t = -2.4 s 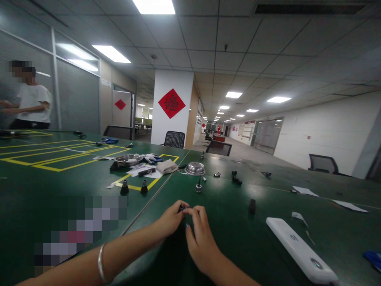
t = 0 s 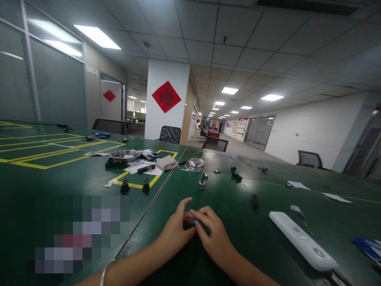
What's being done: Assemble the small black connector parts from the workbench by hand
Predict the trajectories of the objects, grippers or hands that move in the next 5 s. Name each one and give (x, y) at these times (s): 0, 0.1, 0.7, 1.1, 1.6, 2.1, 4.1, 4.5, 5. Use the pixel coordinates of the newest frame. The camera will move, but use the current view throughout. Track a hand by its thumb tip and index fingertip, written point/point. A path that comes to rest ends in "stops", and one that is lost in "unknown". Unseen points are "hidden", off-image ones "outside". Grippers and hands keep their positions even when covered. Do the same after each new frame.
small black connector: (189, 222) (190, 223) (191, 223) (190, 223) (190, 223) (190, 223) hidden hidden (138, 184)
small black connector: (146, 186) (146, 186) (146, 186) (146, 186) (146, 186) (146, 186) (146, 186) (146, 186) (157, 190)
left hand: (197, 228)/(192, 201) (197, 228)/(190, 200) (200, 227)/(188, 198) (199, 227)/(188, 197) (199, 227)/(189, 199) (197, 229)/(189, 200) (138, 186)/(141, 176) (138, 189)/(148, 174) (156, 188)/(160, 183)
right hand: (198, 223)/(188, 214) (198, 223)/(188, 213) (199, 222)/(189, 210) (199, 222)/(190, 210) (200, 222)/(196, 201) (199, 223)/(191, 212) (205, 220)/(199, 209) (205, 221)/(199, 209) (204, 225)/(196, 211)

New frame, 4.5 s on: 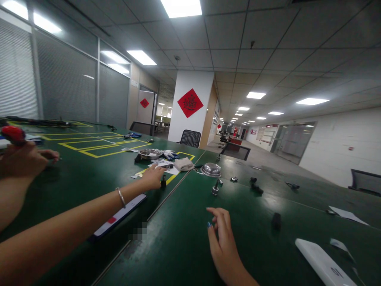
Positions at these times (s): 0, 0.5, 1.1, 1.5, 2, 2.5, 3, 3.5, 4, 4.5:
small black connector: (163, 183) (172, 186) (190, 201) (208, 225) (203, 220) (202, 224) (202, 224) (200, 222) stops
left hand: (157, 183)/(166, 171) (172, 185)/(175, 180) (189, 199)/(193, 198) (204, 232)/(209, 205) (198, 228)/(206, 213) (204, 233)/(207, 208) (205, 230)/(208, 208) (204, 229)/(208, 208) (207, 225)/(205, 200) (207, 226)/(206, 202)
right hand: (213, 226)/(208, 211) (211, 229)/(205, 213) (209, 233)/(202, 215) (213, 229)/(210, 210) (211, 231)/(204, 223) (213, 216)/(210, 213) (215, 217)/(214, 206) (209, 221)/(208, 215) (210, 223)/(203, 211) (210, 222)/(204, 215)

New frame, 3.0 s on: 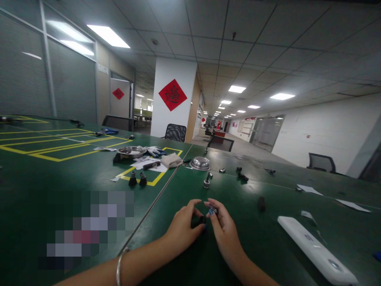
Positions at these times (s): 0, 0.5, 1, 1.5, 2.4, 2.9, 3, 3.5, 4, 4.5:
small black connector: (199, 222) (197, 220) (196, 219) (197, 219) (196, 218) (197, 219) (197, 219) (197, 218) (197, 219) (205, 214)
left hand: (201, 227)/(202, 203) (201, 226)/(202, 204) (203, 222)/(199, 196) (203, 223)/(200, 198) (203, 224)/(200, 200) (204, 224)/(201, 201) (203, 223)/(200, 201) (204, 225)/(201, 202) (203, 225)/(202, 202) (202, 228)/(210, 213)
right hand: (212, 212)/(209, 201) (205, 217)/(204, 211) (207, 219)/(199, 208) (207, 218)/(200, 212) (206, 218)/(198, 208) (206, 218)/(198, 209) (206, 217)/(198, 210) (207, 217)/(199, 209) (206, 218)/(203, 202) (218, 210)/(218, 197)

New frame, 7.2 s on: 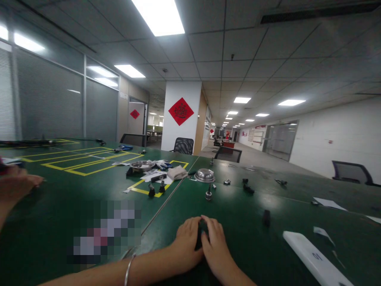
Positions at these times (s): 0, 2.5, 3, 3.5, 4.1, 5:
small black connector: (199, 237) (191, 240) (191, 240) (188, 238) (186, 236) (185, 236)
small metal insert: hidden (201, 229) (198, 231) (211, 222) (195, 230) hidden
right hand: (206, 233)/(200, 218) (202, 230)/(197, 227) (199, 232)/(194, 229) (211, 222)/(207, 221) (200, 231)/(195, 225) (195, 236)/(188, 228)

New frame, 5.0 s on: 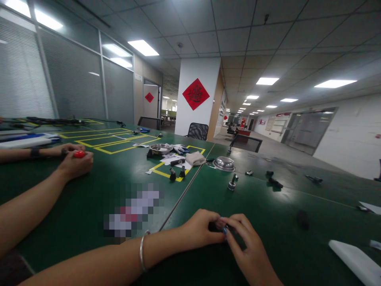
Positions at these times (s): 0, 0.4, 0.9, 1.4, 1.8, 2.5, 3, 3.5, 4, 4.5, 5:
left hand: (228, 239)/(226, 236) (228, 241)/(227, 235) (228, 241)/(226, 235) (227, 241)/(225, 235) (228, 240)/(226, 234) (227, 241)/(226, 235) (227, 240)/(225, 234) (228, 242)/(228, 236) (227, 241)/(227, 236) (227, 241)/(225, 236) (223, 231)/(228, 221)
right hand: (228, 230)/(219, 220) (229, 232)/(219, 220) (228, 232)/(220, 221) (229, 233)/(219, 221) (229, 232)/(219, 220) (229, 232)/(219, 221) (228, 232)/(220, 222) (229, 233)/(221, 221) (230, 234)/(221, 221) (228, 232)/(223, 218) (243, 223)/(241, 207)

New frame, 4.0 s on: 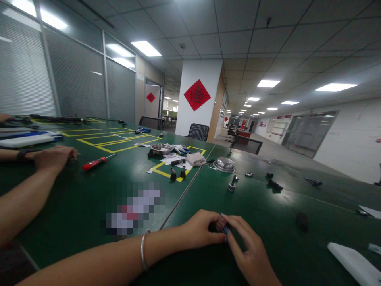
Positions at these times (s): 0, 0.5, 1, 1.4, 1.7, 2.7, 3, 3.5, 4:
small black connector: (173, 176) (173, 176) (173, 176) (173, 176) (173, 176) (186, 180) (199, 188) (225, 235) (219, 227)
small black connector: (215, 227) (216, 227) (221, 222) (176, 188) (159, 174) stops
left hand: (226, 240)/(226, 236) (226, 240)/(225, 235) (223, 231)/(228, 221) (180, 185)/(178, 184) (164, 173)/(162, 171) (185, 180)/(186, 181) (199, 185)/(199, 188) (230, 243)/(236, 224) (218, 233)/(228, 222)
right hand: (229, 233)/(221, 220) (227, 231)/(223, 217) (242, 222)/(241, 207) (239, 224)/(234, 210) (237, 226)/(230, 213) (232, 229)/(224, 218) (231, 230)/(223, 218) (232, 233)/(224, 216) (236, 236)/(225, 213)

